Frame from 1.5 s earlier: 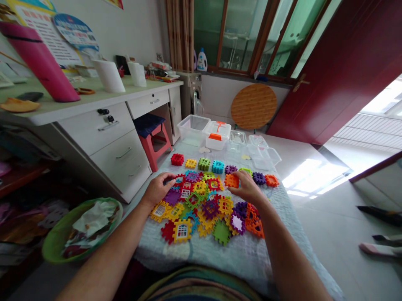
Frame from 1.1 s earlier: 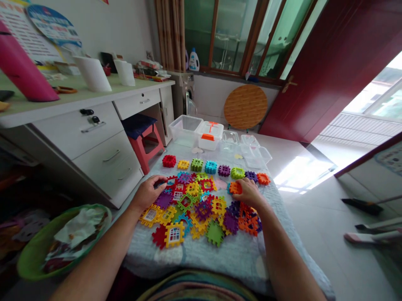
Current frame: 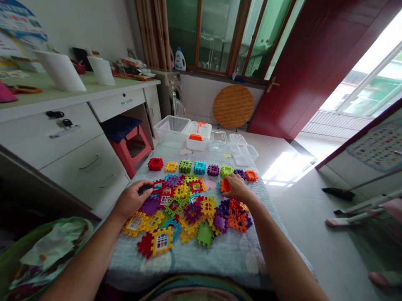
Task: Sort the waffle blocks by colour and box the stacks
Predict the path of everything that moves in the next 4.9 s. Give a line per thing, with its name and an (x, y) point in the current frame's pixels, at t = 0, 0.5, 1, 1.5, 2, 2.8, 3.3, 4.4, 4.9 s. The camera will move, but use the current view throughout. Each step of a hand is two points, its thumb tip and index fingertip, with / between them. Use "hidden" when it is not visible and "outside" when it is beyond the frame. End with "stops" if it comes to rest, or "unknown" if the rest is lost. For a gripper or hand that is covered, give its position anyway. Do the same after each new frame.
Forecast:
orange waffle block: (225, 186) (228, 183) (254, 169) (250, 173) stops
purple window waffle block: (172, 181) (172, 181) (172, 181) (172, 181) (172, 181) (172, 181) (172, 180) (184, 183) (185, 191)
left hand: (153, 189)/(153, 185) (154, 189)/(153, 185) (154, 189)/(153, 185) (154, 189)/(153, 186) (153, 189)/(153, 185) (151, 189)/(155, 186) (168, 190)/(178, 176) (183, 195)/(191, 179) (151, 202)/(158, 196)
right hand: (223, 195)/(223, 184) (226, 191)/(225, 180) (254, 176)/(251, 168) (252, 182)/(247, 171) (252, 181)/(247, 172) (228, 190)/(224, 179) (224, 189)/(220, 188) stops

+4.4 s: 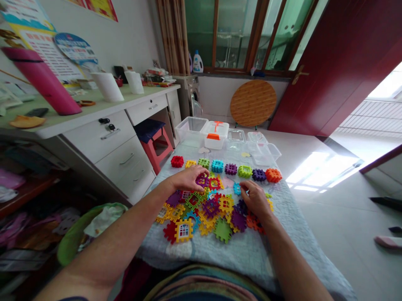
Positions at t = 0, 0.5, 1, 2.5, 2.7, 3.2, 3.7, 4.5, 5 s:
solid purple waffle block: (174, 199) (174, 199) (174, 198) (188, 187) (188, 185) (205, 185) (204, 185) (233, 166) (234, 168)
left hand: (202, 191)/(209, 176) (174, 195)/(179, 190) (173, 192)/(179, 191) (183, 193)/(195, 183) (185, 192)/(196, 180) (201, 194)/(210, 184) (203, 193)/(208, 185) (231, 172)/(234, 163) (231, 174)/(234, 166)

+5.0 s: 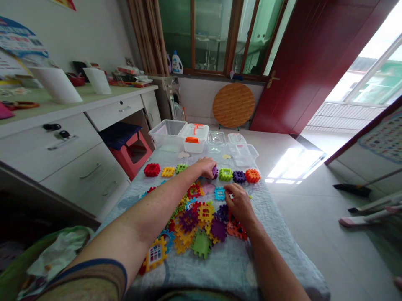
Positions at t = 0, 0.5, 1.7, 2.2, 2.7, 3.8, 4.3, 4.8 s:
light blue waffle block: (166, 186) (166, 186) (166, 186) (169, 184) (172, 188) (194, 188) (216, 191) (220, 193)
left hand: (211, 179)/(214, 170) (197, 178)/(199, 162) (155, 191)/(158, 185) (169, 187)/(167, 179) (171, 192)/(175, 189) (194, 197)/(201, 180) (215, 201)/(218, 188) (218, 203)/(220, 190)
right hand: (226, 192)/(222, 192) (231, 189)/(227, 187) (220, 193)/(220, 196) (222, 192)/(220, 188) (219, 198)/(218, 193) (215, 198)/(213, 184) (234, 184)/(233, 179) (235, 184)/(233, 179)

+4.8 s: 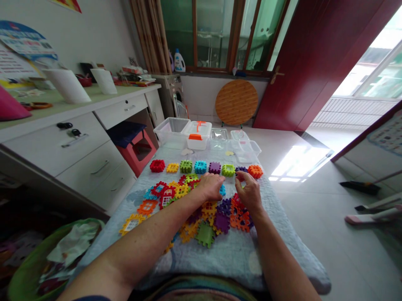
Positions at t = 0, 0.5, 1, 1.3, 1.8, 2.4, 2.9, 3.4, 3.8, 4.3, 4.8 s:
light blue waffle block: (222, 191) (200, 161) (203, 163) stops
light blue waffle block: (222, 188) (200, 160) (203, 162) stops
lime green waffle block: (192, 179) (192, 179) (192, 179) (192, 179) (192, 179) (192, 179) (192, 179) (192, 179) (192, 179) (205, 185) (218, 192)
red waffle block: (198, 186) (198, 186) (198, 186) (198, 186) (198, 186) (198, 186) (198, 186) (198, 186) (198, 186) (200, 189) (208, 192)
left hand: (221, 197)/(223, 185) (199, 166)/(205, 154) (199, 168)/(207, 157) (199, 169)/(206, 158) (195, 169)/(200, 168) (198, 188)/(197, 183) (195, 182)/(199, 178) (183, 182)/(188, 180) (189, 184)/(190, 179) (200, 187)/(200, 184) (207, 184)/(209, 182)
right hand: (237, 179)/(235, 174) (240, 179)/(237, 175) (241, 179)/(238, 175) (241, 180)/(238, 175) (240, 180)/(237, 175) (238, 181)/(233, 177) (236, 182)/(232, 178) (236, 182)/(231, 179) (234, 182)/(230, 180) (222, 190)/(219, 182) (223, 189)/(219, 186)

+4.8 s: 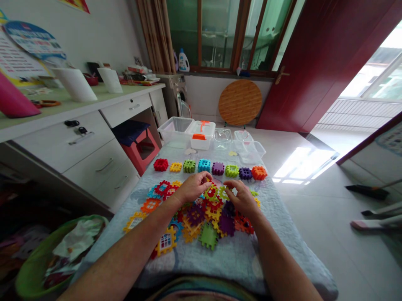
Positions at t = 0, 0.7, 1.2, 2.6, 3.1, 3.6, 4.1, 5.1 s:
lime green waffle block: (223, 192) (224, 192) (228, 185) (229, 189) (234, 167) stops
red waffle block: (211, 192) (211, 192) (211, 192) (211, 192) (211, 192) (211, 192) (211, 192) (215, 200)
left hand: (211, 184)/(213, 183) (186, 192)/(188, 184) (159, 187)/(159, 183) (163, 189)/(163, 184) (163, 189)/(163, 184) (163, 189)/(163, 184) (162, 189)/(161, 183) (152, 186)/(153, 184)
right hand: (227, 190)/(223, 186) (218, 197)/(218, 189) (228, 189)/(227, 179) (230, 196)/(229, 187) (236, 172)/(234, 163) (235, 173)/(233, 163) (249, 191)/(248, 188) (216, 207)/(213, 201)

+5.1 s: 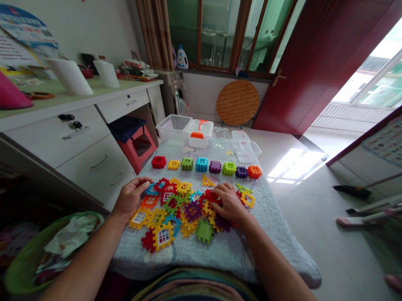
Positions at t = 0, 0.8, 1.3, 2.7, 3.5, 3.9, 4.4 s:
red waffle block: (212, 196) (222, 189) (223, 186) (217, 187) (219, 189) (219, 184) (157, 155)
left hand: (151, 183)/(151, 181) (152, 183)/(152, 182) (151, 183)/(152, 182) (170, 179)/(171, 172) (214, 193)/(219, 187) (214, 191)/(219, 184) (155, 162)/(162, 154)
right hand: (213, 203)/(210, 198) (222, 192)/(224, 180) (221, 191)/(225, 180) (218, 192)/(220, 175) (241, 181)/(240, 172) stops

